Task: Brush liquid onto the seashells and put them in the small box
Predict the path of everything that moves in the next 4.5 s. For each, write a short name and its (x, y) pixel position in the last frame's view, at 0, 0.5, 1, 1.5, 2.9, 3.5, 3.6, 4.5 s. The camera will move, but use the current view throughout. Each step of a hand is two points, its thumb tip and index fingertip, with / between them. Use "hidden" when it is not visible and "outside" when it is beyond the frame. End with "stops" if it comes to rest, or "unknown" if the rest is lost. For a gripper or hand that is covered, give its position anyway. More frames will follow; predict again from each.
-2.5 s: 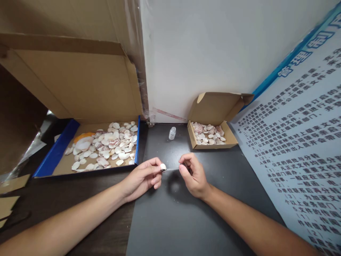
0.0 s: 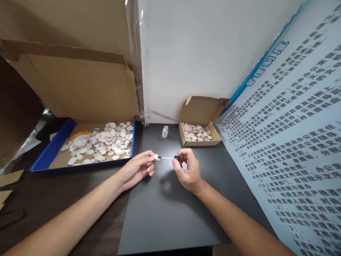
applicator brush with black cap: (176, 159) (174, 157) (172, 163) (169, 167) (171, 163) (171, 166) (170, 166) (168, 168)
right hand: (173, 161)/(176, 157) (174, 161)/(172, 156) (172, 164)/(172, 162) (169, 168)/(170, 167) stops

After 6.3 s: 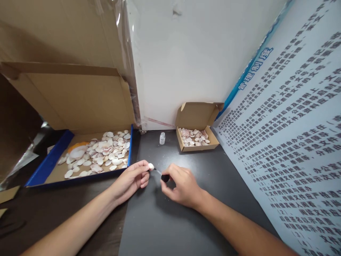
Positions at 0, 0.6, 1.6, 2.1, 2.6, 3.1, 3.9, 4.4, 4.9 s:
small white seashell: (151, 166) (151, 167) (151, 168) (151, 168) (151, 168) (151, 169) (151, 169) (153, 178) hidden
applicator brush with black cap: (165, 177) (168, 174) (167, 176) (167, 174) (165, 176) (164, 182) (166, 181) (167, 174) (168, 170)
left hand: (151, 167)/(149, 170) (151, 168)/(150, 169) (152, 168)/(150, 170) (153, 168)/(150, 171) (152, 169)/(151, 171) (152, 169)/(150, 171) (152, 170)/(150, 171) (154, 179)/(153, 180) (116, 146)/(117, 150)
right hand: (165, 180)/(164, 178) (166, 179)/(165, 177) (164, 180)/(164, 178) (165, 178)/(165, 177) (164, 180)/(162, 178) (162, 184)/(162, 181) (162, 184)/(164, 182) (164, 176)/(165, 173) (165, 175)/(165, 169)

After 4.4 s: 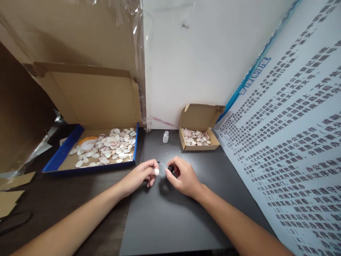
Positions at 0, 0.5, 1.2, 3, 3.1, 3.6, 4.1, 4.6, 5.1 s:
small white seashell: hidden hidden hidden hidden hidden hidden hidden (127, 142) (159, 153)
applicator brush with black cap: (170, 169) (170, 165) (171, 165) (171, 166) (171, 165) (171, 165) (171, 165) (171, 164) (173, 155)
left hand: (157, 172)/(156, 173) (123, 141)/(124, 145) unknown
right hand: (167, 170)/(168, 168) (167, 170)/(168, 164) (168, 170)/(168, 165) (168, 169)/(168, 165) (168, 169)/(168, 166) (169, 169)/(168, 165) (168, 169)/(169, 165) (169, 168)/(168, 165) (175, 152)/(173, 158)

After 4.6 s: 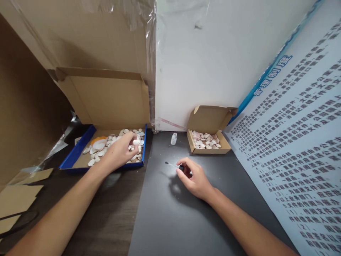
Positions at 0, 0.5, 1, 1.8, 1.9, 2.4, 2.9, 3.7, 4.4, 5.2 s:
small white seashell: (136, 142) (168, 155) (171, 152) stops
applicator brush with black cap: (181, 167) (183, 157) (185, 156) (186, 156) (186, 157) (186, 156) (188, 153) stops
left hand: (137, 145)/(135, 143) (170, 157)/(169, 159) (176, 156)/(171, 155) stops
right hand: (178, 171)/(177, 168) (185, 155)/(182, 161) (182, 155)/(184, 160) (181, 155)/(185, 161) (181, 155)/(184, 160) (181, 154)/(183, 158) stops

